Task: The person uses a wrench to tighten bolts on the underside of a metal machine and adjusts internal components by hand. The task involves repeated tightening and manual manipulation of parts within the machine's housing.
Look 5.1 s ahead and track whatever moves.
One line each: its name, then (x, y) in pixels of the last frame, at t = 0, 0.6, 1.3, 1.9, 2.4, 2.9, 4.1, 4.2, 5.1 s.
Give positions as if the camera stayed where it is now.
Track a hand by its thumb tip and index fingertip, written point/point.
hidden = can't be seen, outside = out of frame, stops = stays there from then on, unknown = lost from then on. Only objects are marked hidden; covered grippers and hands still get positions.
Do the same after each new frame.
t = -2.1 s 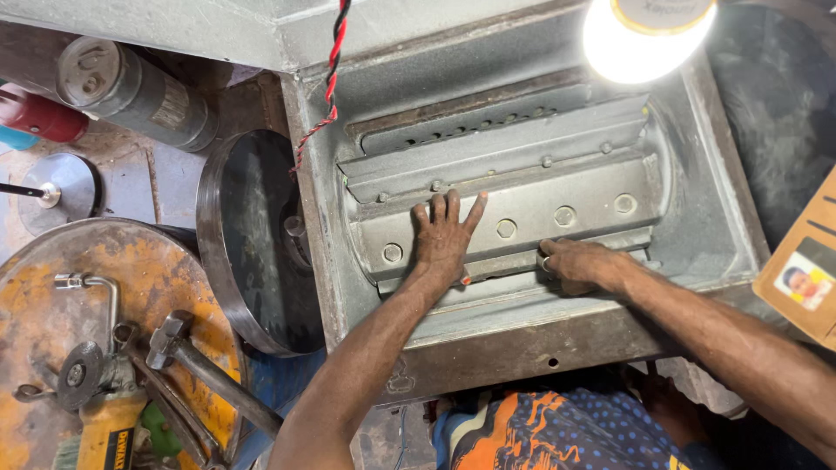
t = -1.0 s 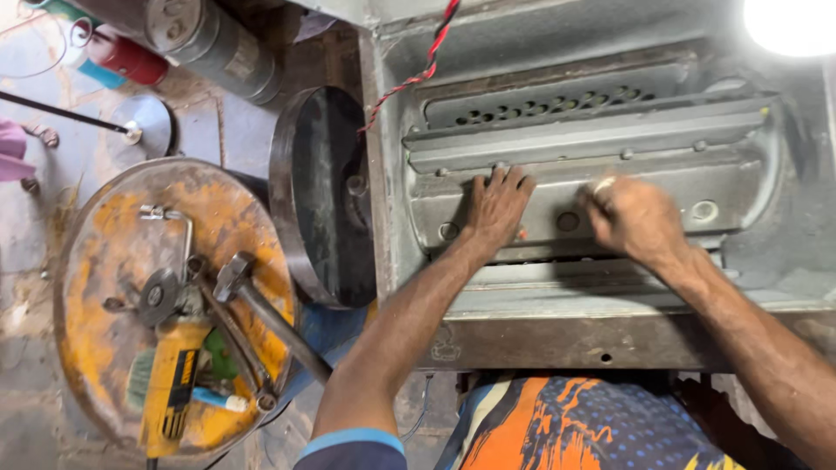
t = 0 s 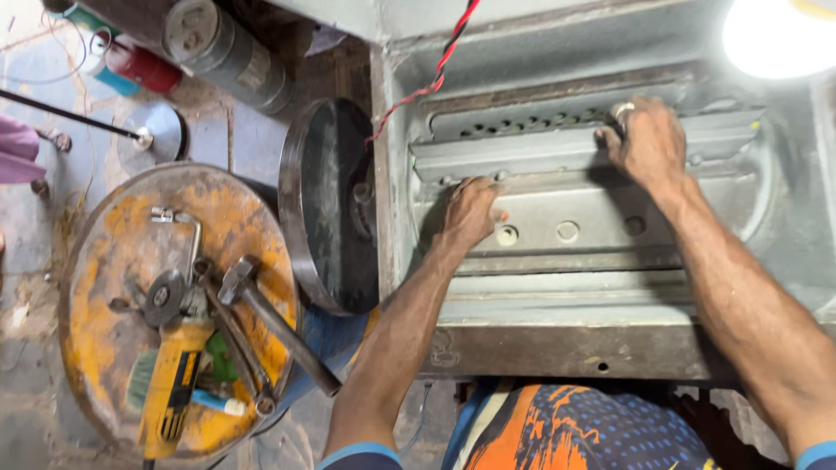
grey metal bladed rotor drum: (581, 198) (562, 195) (534, 198) (537, 200) (537, 198) (537, 195) (542, 192) stops
left hand: (491, 210)/(503, 186) (490, 143)/(492, 124) (459, 152)/(459, 134) (458, 152)/(459, 136) (457, 153)/(458, 138) (465, 148)/(463, 135) stops
right hand: (601, 132)/(615, 122) (611, 129)/(616, 112) (585, 123)/(583, 112) (624, 118)/(626, 104) (623, 115)/(628, 102) (635, 118)/(637, 107) (642, 114)/(643, 106) (642, 118)/(643, 105) (637, 121)/(642, 111)

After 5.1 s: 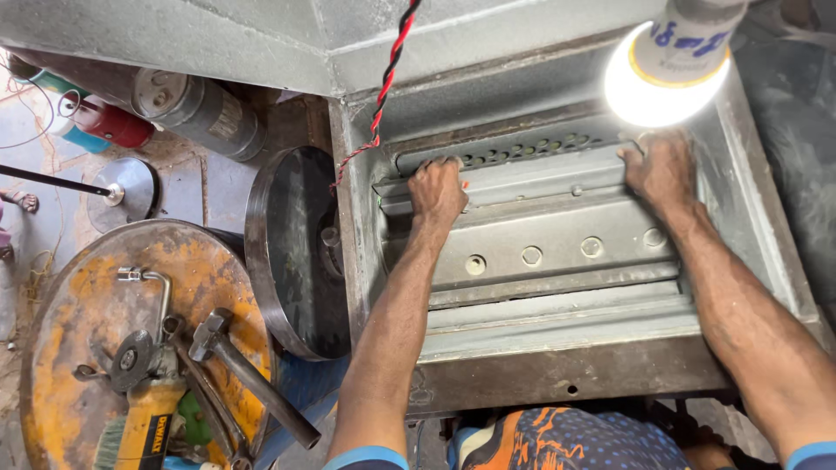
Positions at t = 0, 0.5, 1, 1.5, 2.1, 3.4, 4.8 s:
right hand: (621, 153)/(625, 143) (630, 152)/(640, 129) (606, 152)/(610, 136) (609, 148)/(611, 134) (594, 164)/(617, 138) (604, 151)/(615, 150) (588, 158)/(608, 151)

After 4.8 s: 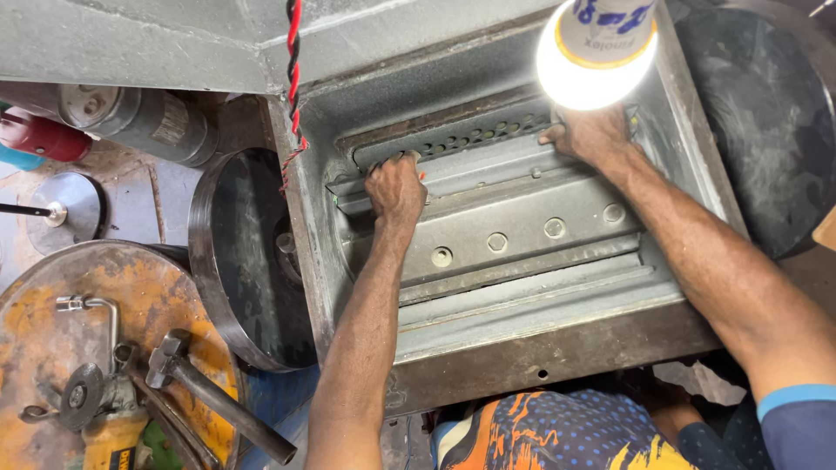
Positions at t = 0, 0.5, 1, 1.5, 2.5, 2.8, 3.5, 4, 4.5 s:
left hand: (406, 175)/(411, 157) (408, 176)/(416, 158) (410, 177)/(413, 163) (411, 177)/(420, 158) (434, 190)/(424, 173) (420, 207)/(418, 216) (430, 265)/(435, 257) (463, 179)/(462, 180) (439, 148)/(441, 137)
right hand: (546, 138)/(564, 131) (551, 135)/(565, 130) (543, 141)/(563, 132) (543, 139)/(565, 134) (568, 169)/(572, 147) (595, 184)/(583, 163) (590, 242)/(596, 237) (596, 259)/(599, 261) (542, 129)/(543, 89)

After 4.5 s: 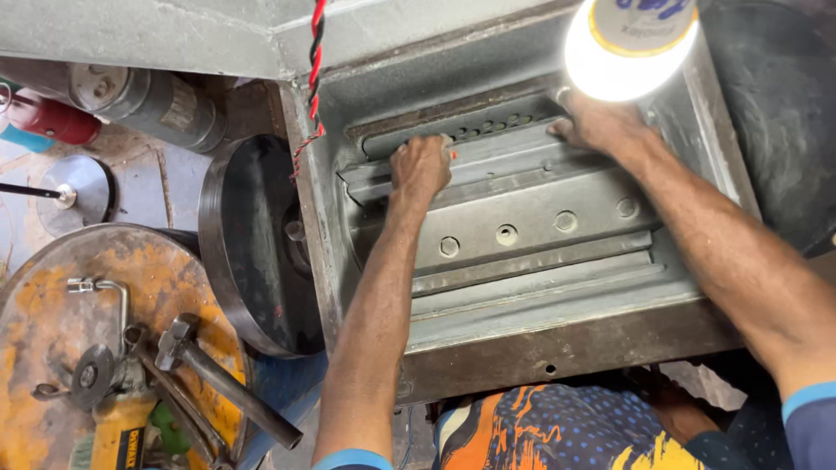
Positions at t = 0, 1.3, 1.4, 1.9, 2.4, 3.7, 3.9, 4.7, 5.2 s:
grey metal bladed rotor drum: (504, 209) (505, 212) (507, 212) (512, 220) (510, 223) (517, 228) stops
left hand: (444, 154)/(446, 142) (468, 186)/(478, 172) (487, 169)/(482, 180) (442, 162)/(431, 147) (431, 184)/(429, 170) (438, 178)/(436, 165) (436, 177)/(436, 164) stops
right hand: (549, 133)/(550, 93) (554, 129)/(569, 127) (554, 129)/(567, 124) (558, 139)/(566, 122) (556, 137)/(562, 135) (570, 145)/(571, 140) stops

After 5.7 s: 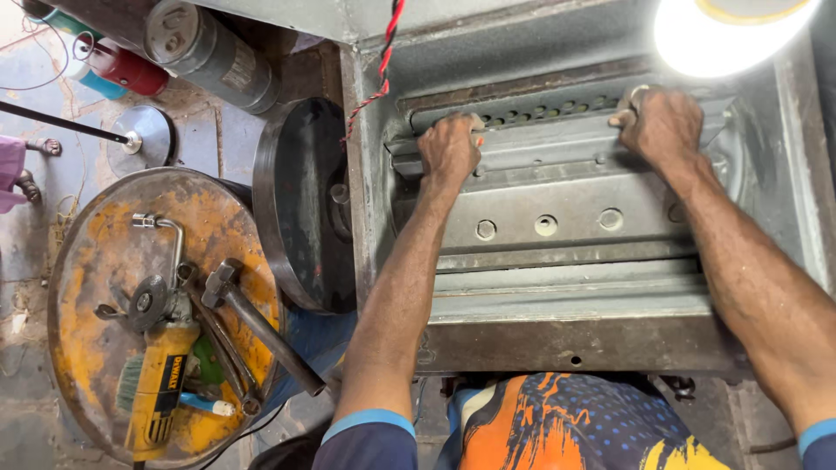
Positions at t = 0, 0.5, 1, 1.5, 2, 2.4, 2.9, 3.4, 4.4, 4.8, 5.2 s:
grey metal bladed rotor drum: (551, 197) (567, 185) (598, 184) (605, 192) (587, 170) (584, 170) (581, 170) (585, 175) (577, 200) (578, 194) (574, 191)
left hand: (476, 137)/(478, 127) (512, 160)/(509, 130) (601, 242)/(598, 214) (560, 143)/(559, 108) (518, 111)/(529, 102) (517, 110)/(526, 94) (516, 107)/(527, 92) (524, 116)/(528, 100) (532, 244)/(515, 244) (512, 140)/(506, 115) (494, 137)/(494, 130)
right hand: (620, 115)/(624, 111) (631, 146)/(639, 123) (668, 233)/(668, 215) (758, 126)/(763, 93) (710, 88)/(716, 76) (703, 82)/(713, 71) (700, 79)/(719, 54) (704, 100)/(721, 81) (742, 239)/(710, 230) (671, 110)/(687, 74) (663, 117)/(677, 82)

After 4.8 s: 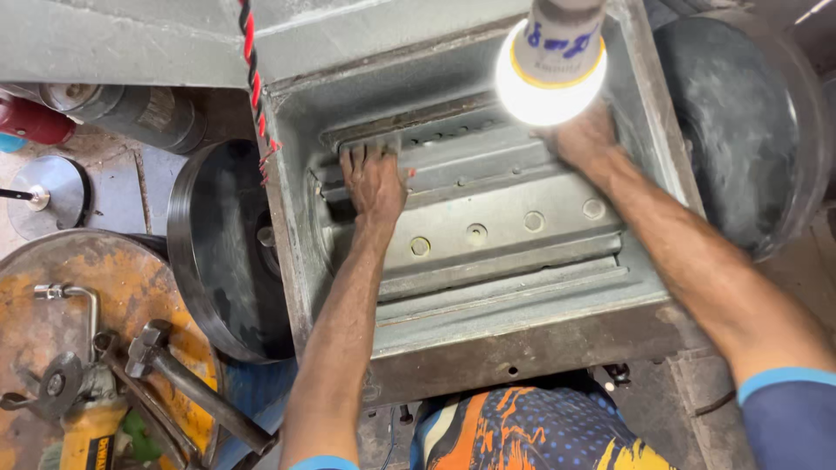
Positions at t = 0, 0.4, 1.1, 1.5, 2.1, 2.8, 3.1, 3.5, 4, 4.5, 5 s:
left hand: (404, 168)/(393, 145) (391, 166)/(390, 160) (387, 169)/(395, 158) (386, 175)/(393, 160) (387, 170)/(387, 165) (396, 172)/(394, 163) stops
right hand: (537, 126)/(542, 94) (538, 134)/(542, 102) (535, 134)/(540, 104) (539, 136)/(539, 108) (531, 143)/(543, 128) (537, 138)/(549, 142) (536, 138)/(549, 139) (541, 129)/(552, 132) (540, 127)/(552, 131) (540, 131)/(552, 135) (542, 135)/(554, 139)

